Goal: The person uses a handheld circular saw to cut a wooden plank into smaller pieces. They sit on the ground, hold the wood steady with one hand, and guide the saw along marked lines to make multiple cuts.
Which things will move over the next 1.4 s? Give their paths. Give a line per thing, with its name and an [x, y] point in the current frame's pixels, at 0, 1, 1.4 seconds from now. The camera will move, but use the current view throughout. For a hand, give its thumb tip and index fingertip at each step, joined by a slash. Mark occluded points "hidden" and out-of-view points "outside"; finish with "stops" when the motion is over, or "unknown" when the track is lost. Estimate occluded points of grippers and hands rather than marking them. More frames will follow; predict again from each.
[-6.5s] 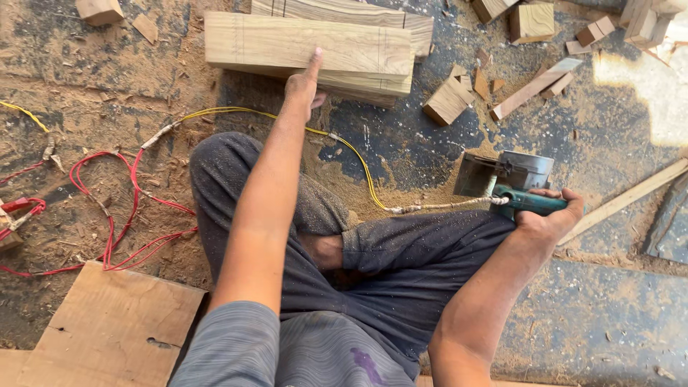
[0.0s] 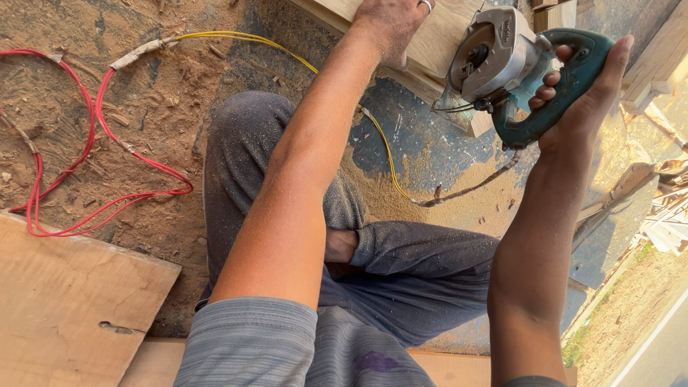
teal and silver handheld circular saw: [516, 70] [532, 56] [541, 28]
right hand: [629, 55]/[564, 56] [647, 28]/[577, 40] outside/[592, 4]

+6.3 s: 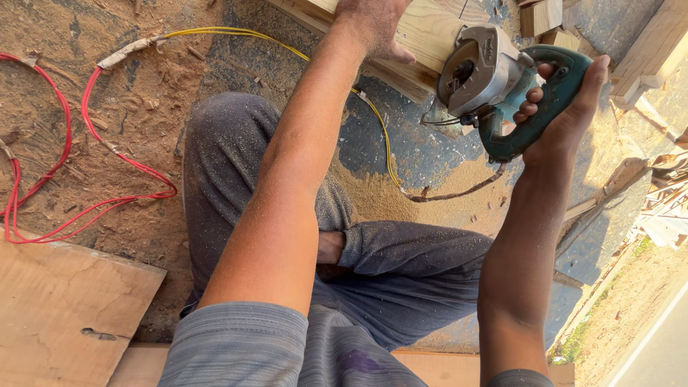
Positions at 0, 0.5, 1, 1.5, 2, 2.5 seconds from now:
teal and silver handheld circular saw: [505, 88] [508, 82] [516, 69] [523, 62] [535, 30] [545, 116]
light wooden plank with marked lines: hidden [383, 18] [377, 10] [369, 5] outside outside
right hand: [608, 70]/[545, 73] [616, 60]/[553, 70] [627, 45]/[561, 53] [638, 34]/[572, 48] outside/[586, 8] [654, 130]/[586, 122]

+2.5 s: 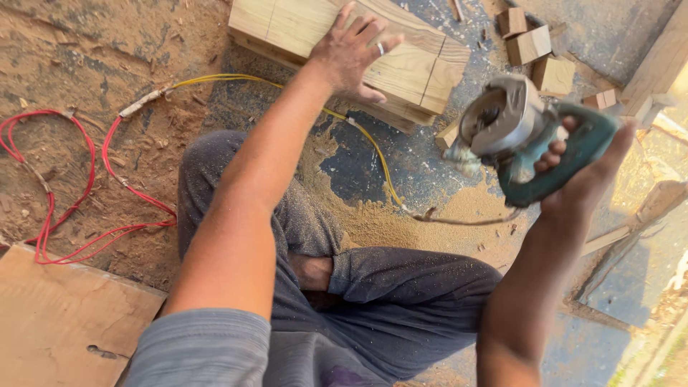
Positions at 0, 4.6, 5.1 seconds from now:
teal and silver handheld circular saw: [527, 134] [481, 125] [486, 117]
right hand: [635, 137]/[569, 136] [571, 103]/[519, 110] [580, 87]/[530, 107]

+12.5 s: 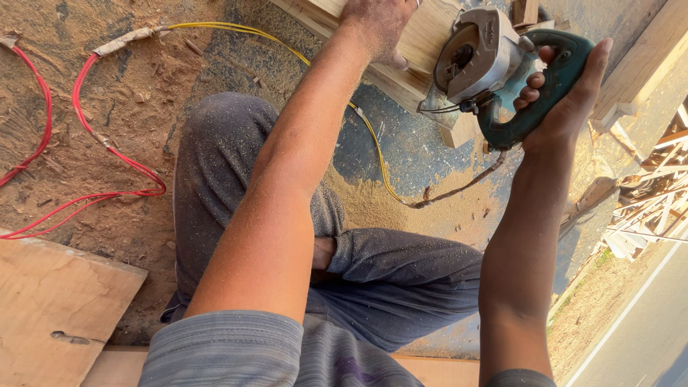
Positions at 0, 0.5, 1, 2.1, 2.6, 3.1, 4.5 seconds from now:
teal and silver handheld circular saw: [503, 71] [507, 62] [512, 52] [539, 179] [521, 234] [509, 227] [502, 220]
light wooden plank with marked lines: hidden [379, 15] [376, 14] outside [365, 6] [361, 5] outside
right hand: [611, 56]/[547, 58] [617, 44]/[554, 48] [623, 32]/[558, 37] [581, 200]/[575, 191] [554, 257]/[544, 259] [538, 253]/[530, 249] [526, 247]/[523, 244]

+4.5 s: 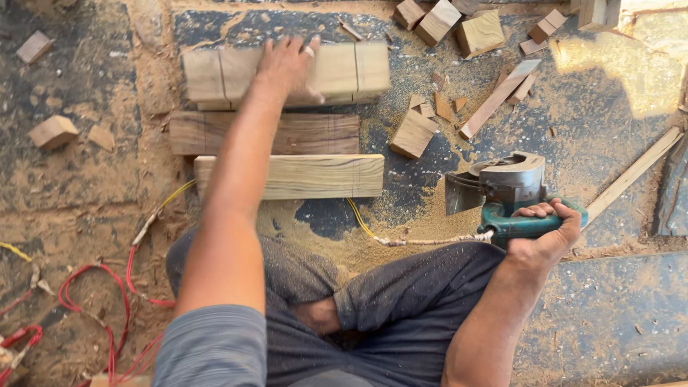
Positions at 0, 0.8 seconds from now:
teal and silver handheld circular saw: [510, 193] [488, 214]
light wooden plank with marked lines: [286, 72] [252, 148]
left hand: [319, 107]/[313, 37] [281, 129]/[256, 129]
right hand: [559, 205]/[558, 204] [530, 221]/[530, 217]

